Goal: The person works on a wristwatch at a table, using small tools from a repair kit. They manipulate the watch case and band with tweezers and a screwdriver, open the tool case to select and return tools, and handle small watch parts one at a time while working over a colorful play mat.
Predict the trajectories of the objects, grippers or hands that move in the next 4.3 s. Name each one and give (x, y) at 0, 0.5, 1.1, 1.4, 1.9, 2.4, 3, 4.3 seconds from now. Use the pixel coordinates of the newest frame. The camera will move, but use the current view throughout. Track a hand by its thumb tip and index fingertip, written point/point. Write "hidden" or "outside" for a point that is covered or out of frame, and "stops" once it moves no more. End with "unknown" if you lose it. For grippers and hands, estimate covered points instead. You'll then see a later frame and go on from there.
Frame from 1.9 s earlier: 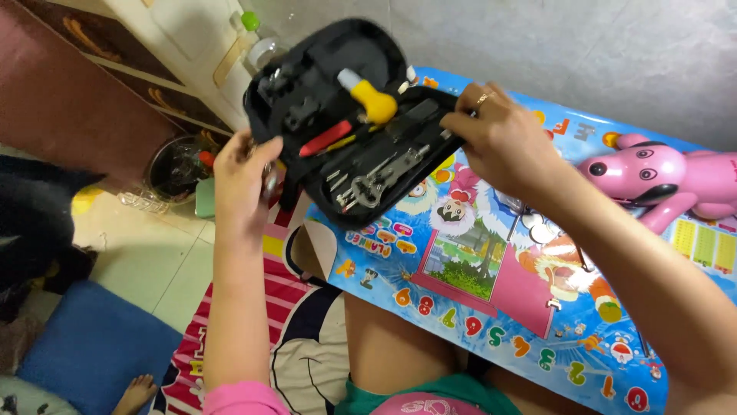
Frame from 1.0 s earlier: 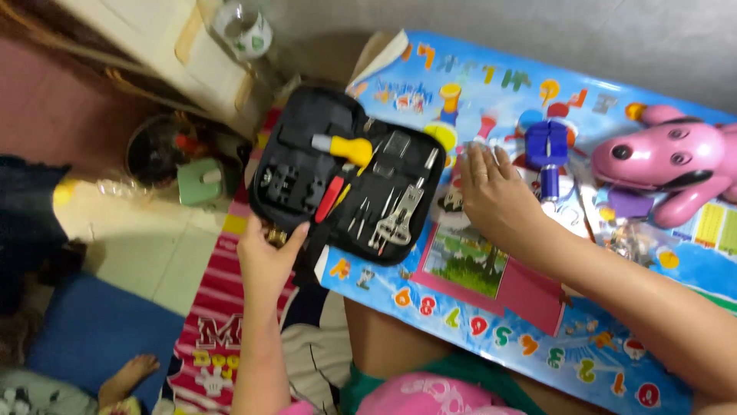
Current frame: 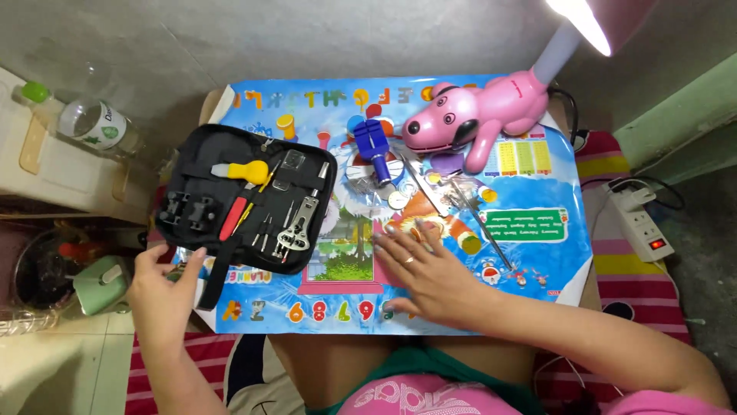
gold wristwatch: (176, 272) (289, 278) (402, 271) (381, 266) stops
pink dog-shaped desk lamp: (481, 118) (481, 118) (481, 118) (481, 118) (480, 126) (484, 123) (490, 128) (489, 130)
small clear plastic bag: (466, 198) (481, 186) (523, 182) (510, 178) stops
left hand: (201, 255)/(163, 256) (309, 289)/(307, 261) (403, 291)/(418, 274) (387, 227)/(384, 200) (362, 195)/(361, 186) (327, 178)/(334, 171) (347, 224)/(360, 189) (349, 181)/(344, 163)
right hand: (387, 308)/(376, 249) (493, 194)/(483, 168) (542, 205)/(541, 186) (483, 216)/(475, 212) (451, 153)/(425, 128) (445, 150)/(425, 106) (467, 160)/(434, 123) (430, 175)/(424, 173)

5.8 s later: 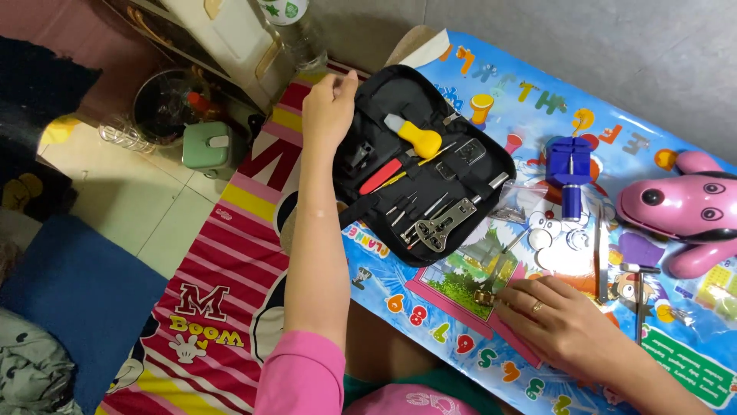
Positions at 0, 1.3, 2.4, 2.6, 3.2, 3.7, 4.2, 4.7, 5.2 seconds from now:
yellow-handled case knife: (415, 136) hidden (434, 93) (431, 93) (456, 90) (439, 95) (427, 105) (416, 115) (419, 117)
left hand: (353, 77)/(348, 90) (348, 89)/(346, 90) (356, 90)/(350, 86) (359, 89)/(352, 86) (355, 91)/(351, 89) (360, 93)/(354, 90) stops
right hand: (514, 330)/(498, 305) (383, 147)/(375, 106) (441, 88)/(435, 76) (440, 86)/(431, 77) (466, 92)/(455, 78) (455, 93)/(454, 64) (444, 110)/(446, 84) (443, 110)/(432, 94) (445, 88)/(425, 85)

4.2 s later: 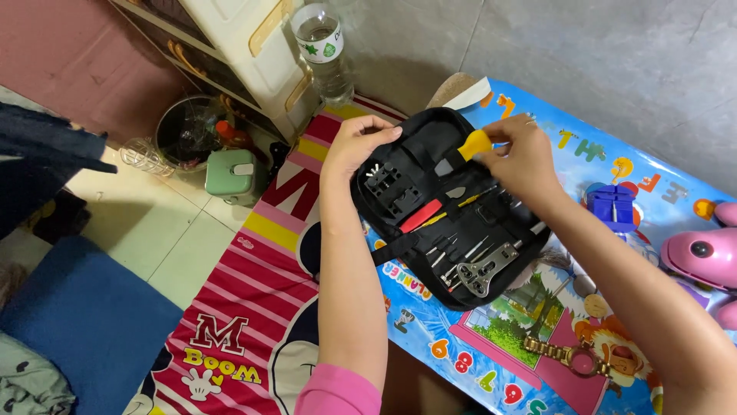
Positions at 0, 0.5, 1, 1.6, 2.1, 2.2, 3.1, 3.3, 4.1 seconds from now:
yellow-handled case knife: (465, 151) (454, 160) stops
clear plastic parts box: (501, 205) (501, 205) (501, 205) (501, 205) (493, 218) (493, 217) (497, 213) (498, 212) (549, 182)
right hand: (482, 157)/(485, 133) (481, 157)/(472, 141) (486, 137)/(464, 132) (492, 150)/(485, 148) (500, 231)/(491, 201) (497, 228)/(491, 201) (539, 210)/(501, 182) (538, 219)/(503, 184) (563, 185)/(562, 176)

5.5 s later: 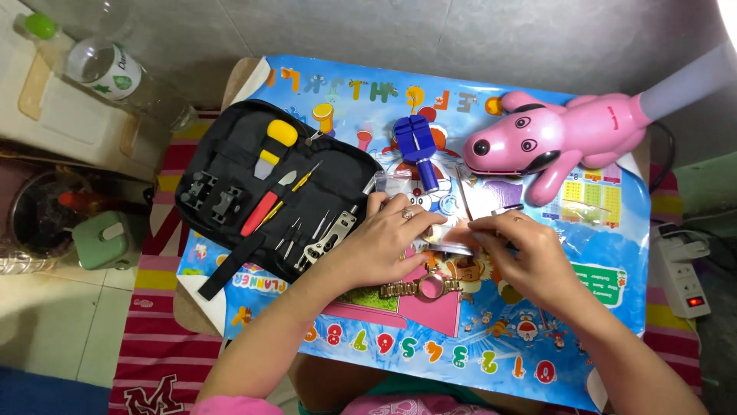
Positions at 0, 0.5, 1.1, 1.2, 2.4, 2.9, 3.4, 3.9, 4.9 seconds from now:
gold wristwatch: (428, 287) (428, 287) (428, 287) (428, 287) (428, 287) (444, 275) (433, 278) (436, 274) (441, 272)
clear plastic parts box: (451, 236) (447, 240) (445, 239) (429, 244) hidden hidden hidden hidden hidden
left hand: (425, 256)/(441, 221) (425, 256)/(442, 222) (427, 238)/(436, 211) (419, 240)/(427, 213) (414, 219)/(420, 219) (448, 279)/(455, 275) (452, 297)/(449, 281) (448, 288)/(447, 281) (451, 279)/(445, 285)
right hand: (481, 238)/(470, 228) (477, 234)/(465, 230) (492, 223)/(485, 210) (495, 220)/(489, 209) (469, 252)/(455, 245) (476, 273)/(483, 276) (469, 287)/(476, 275) (464, 284)/(474, 279) (464, 286)/(463, 275)

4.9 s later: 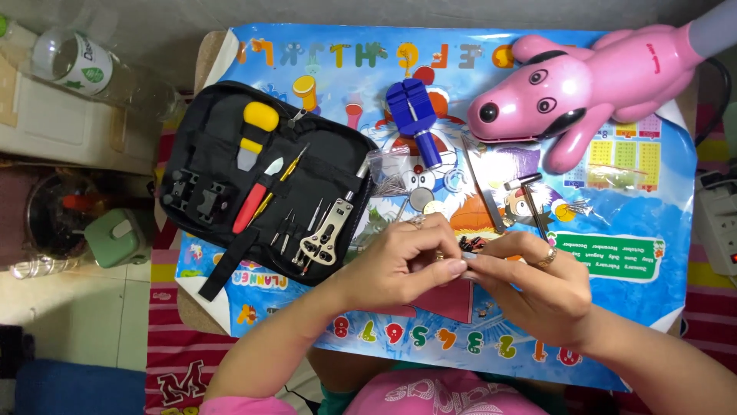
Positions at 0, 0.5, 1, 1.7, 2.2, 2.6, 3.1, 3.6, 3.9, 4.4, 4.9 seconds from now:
gold wristwatch: (447, 259) hidden hidden hidden hidden hidden hidden (460, 282) (409, 292) stops
left hand: (456, 269)/(450, 275) (454, 266)/(452, 272) (453, 278)/(455, 285) (458, 277)/(462, 264) (466, 277)/(456, 266) (467, 283)/(449, 272) (462, 283)/(453, 273) (436, 254)/(437, 245) (187, 173)/(252, 200) (161, 179)/(222, 192) (167, 178)/(226, 196)
right hand: (473, 272)/(471, 262) (487, 267)/(482, 257) (510, 257)/(518, 252) (533, 260)/(530, 249) (542, 269)/(544, 250) (534, 274)/(540, 252) (522, 268)/(531, 256) (474, 263)/(470, 256) (337, 252)/(327, 250) (346, 246)/(327, 241) (345, 250)/(325, 243)

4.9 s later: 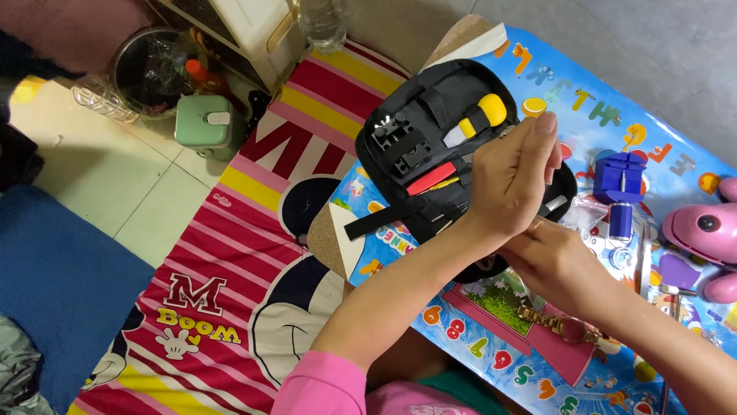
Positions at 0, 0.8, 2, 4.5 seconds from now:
left hand: (548, 127)/(555, 168) (554, 131)/(560, 171) (555, 124)/(563, 183) (529, 236)/(514, 236)
right hand: (510, 260)/(497, 245) (511, 253)/(508, 239) (529, 249)/(515, 243) unknown

